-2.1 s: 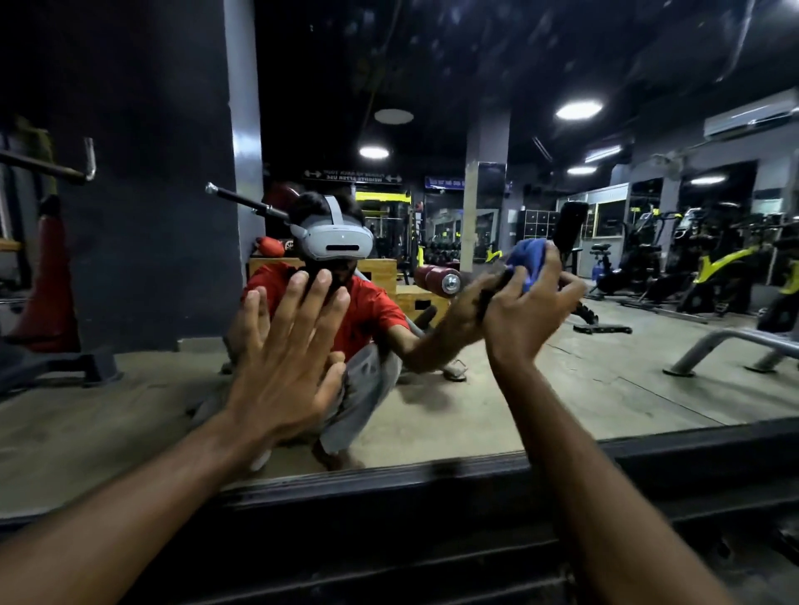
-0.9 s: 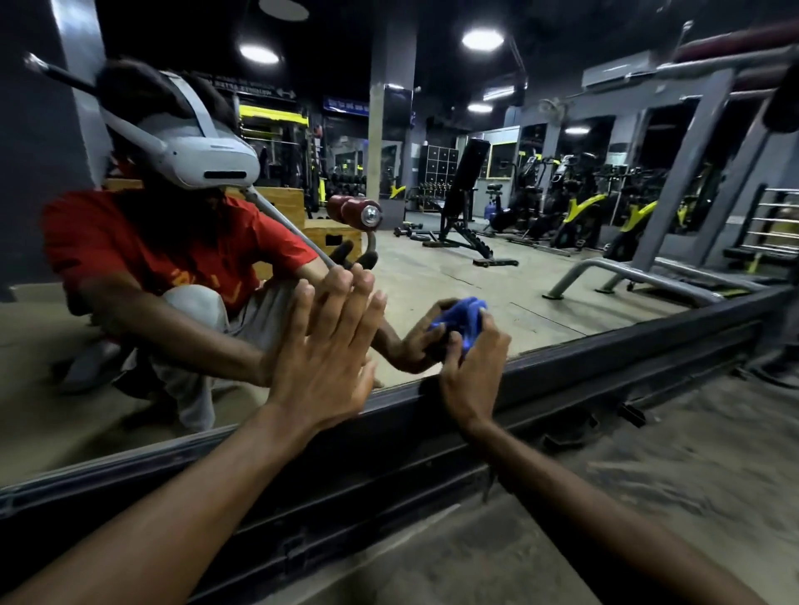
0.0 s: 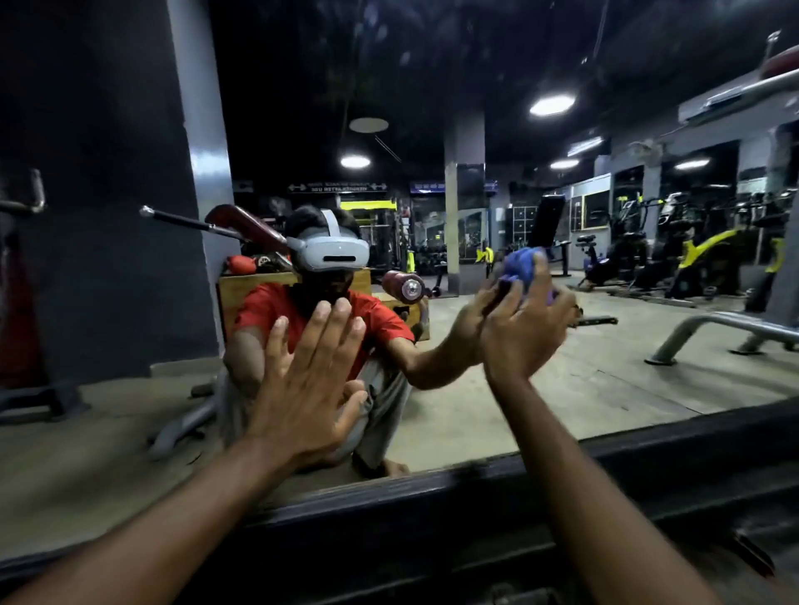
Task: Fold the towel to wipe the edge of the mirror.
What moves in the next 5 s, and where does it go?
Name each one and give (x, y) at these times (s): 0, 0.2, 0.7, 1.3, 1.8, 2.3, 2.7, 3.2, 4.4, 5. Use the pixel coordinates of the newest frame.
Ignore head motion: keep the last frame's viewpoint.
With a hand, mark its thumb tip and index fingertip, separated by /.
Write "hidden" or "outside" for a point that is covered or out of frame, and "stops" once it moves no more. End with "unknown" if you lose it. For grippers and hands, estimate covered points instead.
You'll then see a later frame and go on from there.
blue and gray towel: (522, 272) (440, 350) (458, 437) (505, 311) (517, 228) (578, 368) (664, 393) (700, 284) (716, 267) (704, 381)
left hand: (356, 385)/(350, 316) (357, 424)/(367, 356) (378, 465)/(389, 395) (437, 323)/(430, 251) (462, 317)/(458, 248) (495, 418)/(506, 362) (525, 446)/(535, 393) (566, 340)/(567, 290) (629, 336)/(636, 280) (663, 405)/(674, 354)
right hand: (514, 277)/(539, 253) (429, 379)/(426, 334) (449, 466)/(458, 421) (505, 329)/(513, 290) (517, 247)/(520, 207) (575, 390)/(587, 359) (662, 409)/(680, 387) (696, 290)/(717, 270) (713, 279)/(721, 255) (699, 401)/(709, 371)

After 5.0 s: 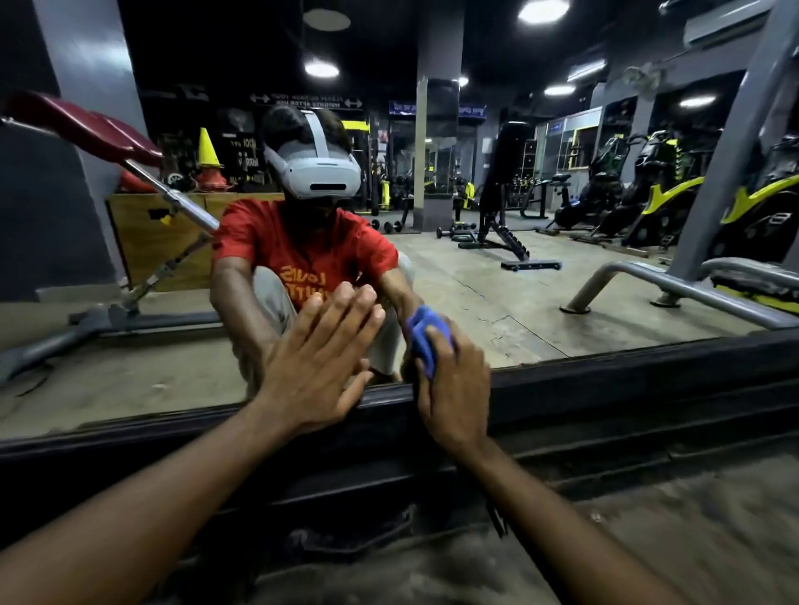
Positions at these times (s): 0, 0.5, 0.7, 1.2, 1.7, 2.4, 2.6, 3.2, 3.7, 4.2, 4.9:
blue and gray towel: (428, 337) (544, 287) (525, 244) (511, 173) (521, 303) (626, 269) (687, 179) (770, 100) (753, 219) (712, 313) (758, 205)
left hand: (362, 364)/(371, 303) (437, 282)/(443, 216) (452, 245)/(458, 171) (452, 233)/(458, 158) (465, 348)/(483, 287) (528, 284)/(543, 221) (554, 225)/(566, 152) (615, 224)/(611, 160) (600, 311)/(617, 259) (612, 359)/(628, 315) (674, 256)/(689, 200)
right hand: (420, 361)/(433, 326) (534, 301)/(556, 275) (516, 265)/(530, 225) (514, 210)/(521, 154) (519, 329)/(528, 289) (624, 289)/(642, 263) (678, 186)/(702, 167) (754, 111)/(784, 82) (745, 231)/(765, 221) (708, 328)/(727, 319) (756, 218)/(769, 199)

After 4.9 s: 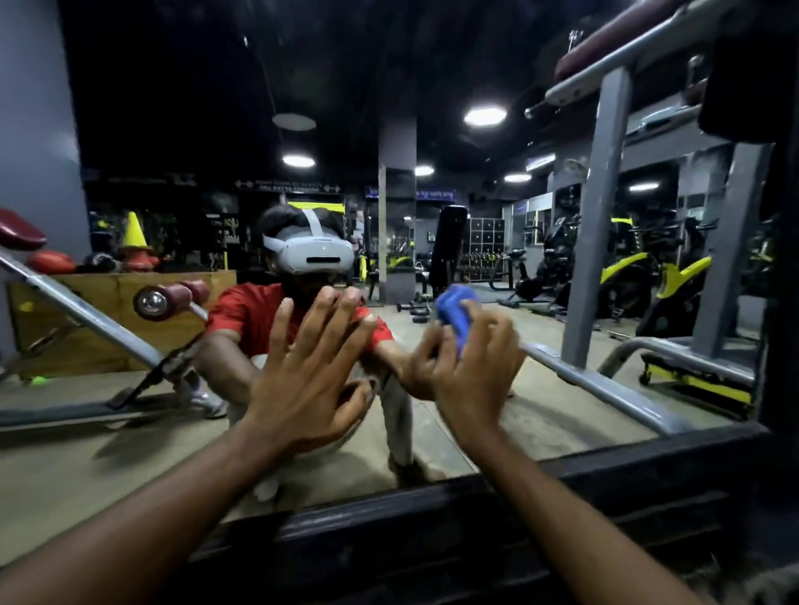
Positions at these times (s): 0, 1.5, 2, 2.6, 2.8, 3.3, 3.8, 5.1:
blue and gray towel: (456, 313) (586, 392) (622, 362) (656, 235) (585, 249) (624, 351) (610, 420) (754, 248)
left hand: (360, 378)/(362, 310) (439, 478)/(462, 416) (499, 415)/(502, 354) (502, 324)/(503, 262) (520, 317)/(521, 257) (541, 408)/(548, 348) (544, 464)/(560, 402) (673, 322)/(676, 271)
right hand: (452, 330)/(470, 306) (580, 409)/(606, 392) (621, 377)/(647, 364) (648, 239)/(673, 231) (578, 269)/(582, 235) (621, 370)/(629, 354) (607, 438)/(618, 414) (763, 270)/(768, 245)

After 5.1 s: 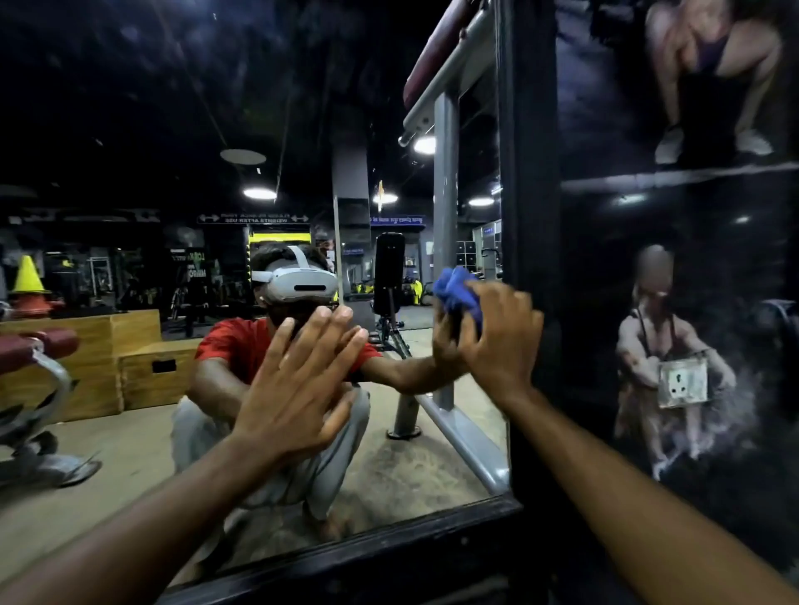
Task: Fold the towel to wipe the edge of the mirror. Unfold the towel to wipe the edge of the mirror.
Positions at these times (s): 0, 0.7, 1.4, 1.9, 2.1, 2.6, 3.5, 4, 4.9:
blue and gray towel: (457, 293) (457, 483) (311, 515) outside hidden hidden hidden hidden hidden
left hand: (348, 392)/(352, 328) (269, 557)/(283, 484) (188, 570)/(212, 519) outside unknown
right hand: (469, 318)/(472, 289) (451, 511)/(464, 487) (295, 533)/(330, 501) outside unknown

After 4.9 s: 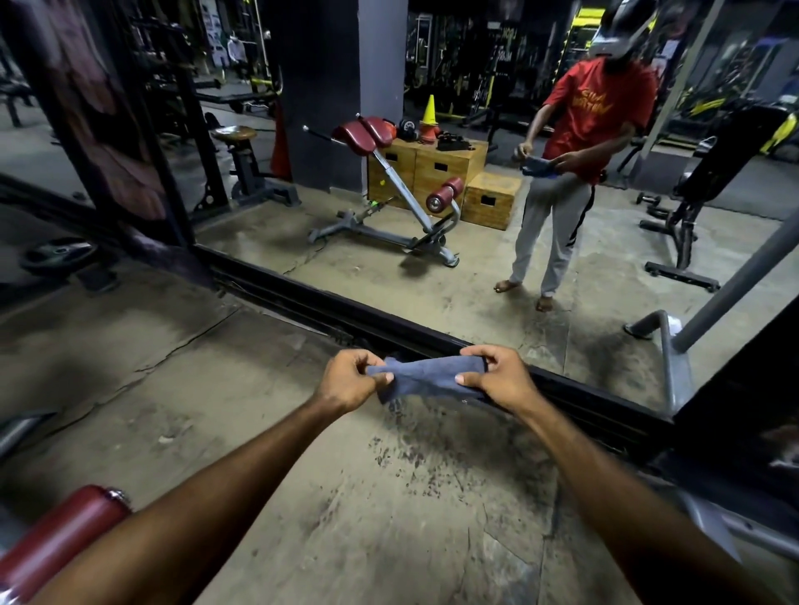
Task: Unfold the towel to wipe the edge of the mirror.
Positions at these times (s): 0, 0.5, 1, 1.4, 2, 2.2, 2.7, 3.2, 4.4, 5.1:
blue and gray towel: (427, 378) (437, 377) (429, 373) (408, 370) (337, 344) (315, 340) (260, 315) (188, 276) (72, 102) outside
left hand: (387, 382)/(384, 379) (427, 366)/(420, 369) (409, 357)/(396, 337) (397, 355)/(384, 359) (318, 322)/(333, 334) (286, 344)/(287, 357) (224, 333)/(226, 336) (140, 302)/(145, 291) (37, 116)/(40, 116) outside
right hand: (456, 381)/(459, 359) (446, 332)/(446, 336) (440, 342)/(447, 341) (417, 337)/(428, 334) (338, 358)/(342, 322) (318, 351)/(321, 326) (258, 319)/(263, 304) (192, 281)/(189, 274) (67, 102)/(74, 100) outside

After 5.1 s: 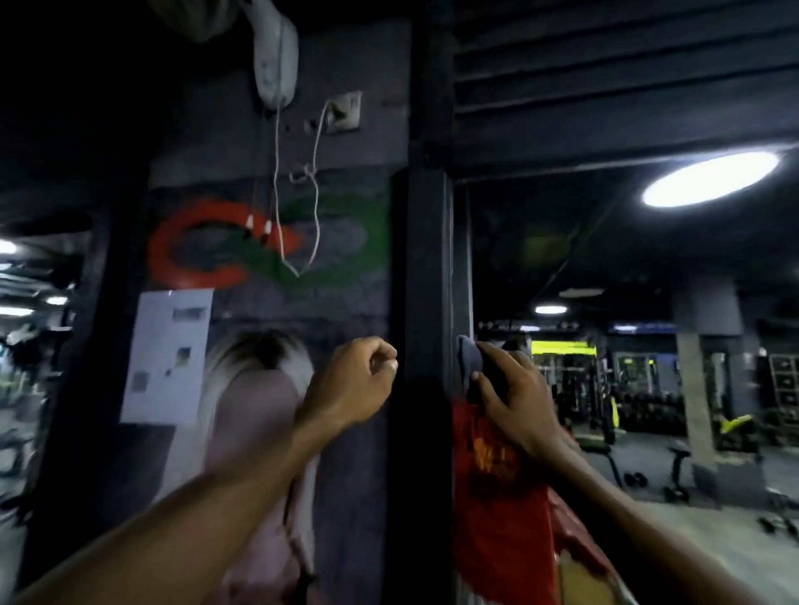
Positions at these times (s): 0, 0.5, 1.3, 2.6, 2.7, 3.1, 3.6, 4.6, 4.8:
blue and gray towel: (469, 365) (458, 197) (443, 124) (438, 197) (446, 195) (432, 211) (433, 247) (429, 300) (424, 341)
left hand: (397, 365)/(399, 363) (422, 246)/(420, 203) (401, 248)/(412, 206) (434, 172)/(443, 141) (433, 174)/(443, 143) (427, 182)/(440, 152) (425, 214)/(436, 180) (421, 266)/(435, 233) (415, 273)/(430, 242)
right hand: (478, 378)/(478, 345) (458, 207)/(461, 183) (445, 133)/(441, 118) (446, 209)/(434, 190) (448, 211)/(442, 187) (431, 225)/(428, 209) (427, 252)/(429, 235) (436, 313)/(431, 294) (424, 347)/(432, 337)

